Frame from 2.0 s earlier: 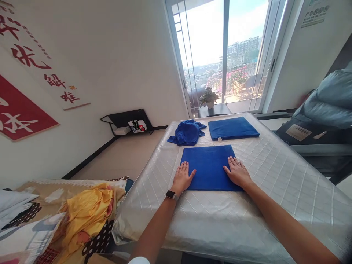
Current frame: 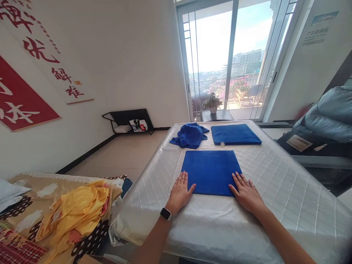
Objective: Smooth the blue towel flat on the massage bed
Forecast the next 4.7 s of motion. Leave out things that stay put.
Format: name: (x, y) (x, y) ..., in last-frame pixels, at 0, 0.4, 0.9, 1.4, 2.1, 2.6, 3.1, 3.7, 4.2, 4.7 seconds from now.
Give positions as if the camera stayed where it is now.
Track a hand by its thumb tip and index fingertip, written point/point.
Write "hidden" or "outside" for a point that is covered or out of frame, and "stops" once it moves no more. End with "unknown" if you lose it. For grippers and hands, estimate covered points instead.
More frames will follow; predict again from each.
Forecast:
right hand: (231, 186)/(232, 174) (232, 187)/(233, 176) (227, 172)/(231, 164) (229, 173)/(231, 164) (228, 172)/(231, 164) (228, 172)/(231, 164) (226, 156)/(229, 151) (226, 157)/(229, 152) (229, 160)/(228, 152) (226, 157)/(229, 152)

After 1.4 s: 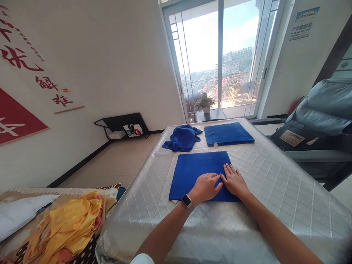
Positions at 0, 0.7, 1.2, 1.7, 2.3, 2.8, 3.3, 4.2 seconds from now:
left hand: (224, 183)/(222, 176) (188, 167)/(182, 162) (186, 168)/(180, 162) (186, 167)/(180, 162) (187, 167)/(182, 160) (228, 158)/(225, 153) (203, 157)/(198, 153) unknown
right hand: (222, 175)/(224, 166) (221, 174)/(224, 165) (221, 174)/(224, 165) (219, 157)/(222, 151) (219, 158)/(222, 152) (222, 161)/(222, 153) (219, 158)/(223, 152) (219, 158)/(224, 152)

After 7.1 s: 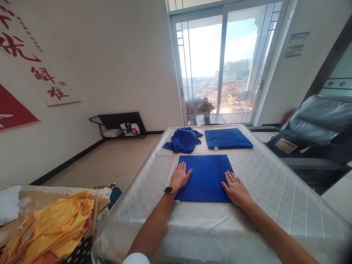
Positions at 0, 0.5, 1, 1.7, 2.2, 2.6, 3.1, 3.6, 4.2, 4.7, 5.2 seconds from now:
left hand: (192, 170)/(186, 164) (211, 177)/(207, 169) (216, 184)/(210, 173) (194, 186)/(188, 174) (192, 195)/(187, 181) (191, 207)/(185, 194) (223, 199)/(222, 183) (186, 200)/(186, 192) (185, 200)/(186, 200) (186, 203)/(186, 203) (186, 203)/(188, 200)
right hand: (223, 182)/(226, 172) (223, 183)/(226, 173) (224, 183)/(226, 173) (227, 194)/(228, 182) (230, 197)/(229, 185) (230, 197)/(229, 185) (230, 197)/(228, 185) (230, 197)/(229, 186) (231, 200)/(228, 202) (232, 201)/(231, 202) (235, 202)/(230, 196)

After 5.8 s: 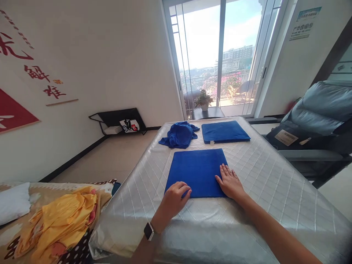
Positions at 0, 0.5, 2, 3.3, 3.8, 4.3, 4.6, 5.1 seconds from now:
left hand: (190, 190)/(193, 190) (219, 168)/(213, 160) (181, 162)/(175, 157) (196, 155)/(191, 151) (186, 155)/(180, 152) stops
right hand: (217, 176)/(221, 166) (218, 177)/(220, 167) (214, 157)/(218, 150) (216, 156)/(220, 150) (217, 156)/(221, 150) (213, 155)/(215, 149) (212, 156)/(216, 150) (214, 155)/(219, 149)

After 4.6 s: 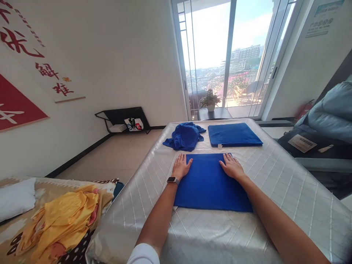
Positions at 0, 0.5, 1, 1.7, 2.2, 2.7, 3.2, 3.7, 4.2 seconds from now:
left hand: (192, 159)/(185, 155) (193, 158)/(184, 153) (237, 158)/(236, 156) (193, 159)/(187, 154) (194, 159)/(187, 154) (194, 159)/(187, 154) (193, 159)/(188, 154) (206, 158)/(201, 153) (216, 169)/(210, 161)
right hand: (220, 161)/(224, 154) (222, 160)/(227, 153) (227, 166)/(227, 155) (223, 160)/(228, 154) (221, 165)/(225, 157) (221, 167)/(227, 159) (222, 173)/(227, 163) stops

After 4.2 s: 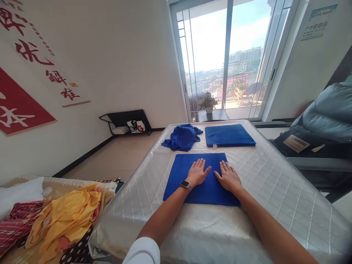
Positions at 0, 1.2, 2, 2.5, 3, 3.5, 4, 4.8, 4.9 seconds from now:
right hand: (215, 172)/(221, 163) (218, 180)/(222, 170) (222, 185)/(223, 174) (218, 184)/(223, 173) (222, 189)/(224, 177) (223, 199)/(226, 185) (225, 201)/(224, 187) (222, 200)/(225, 186) (222, 199)/(225, 186)

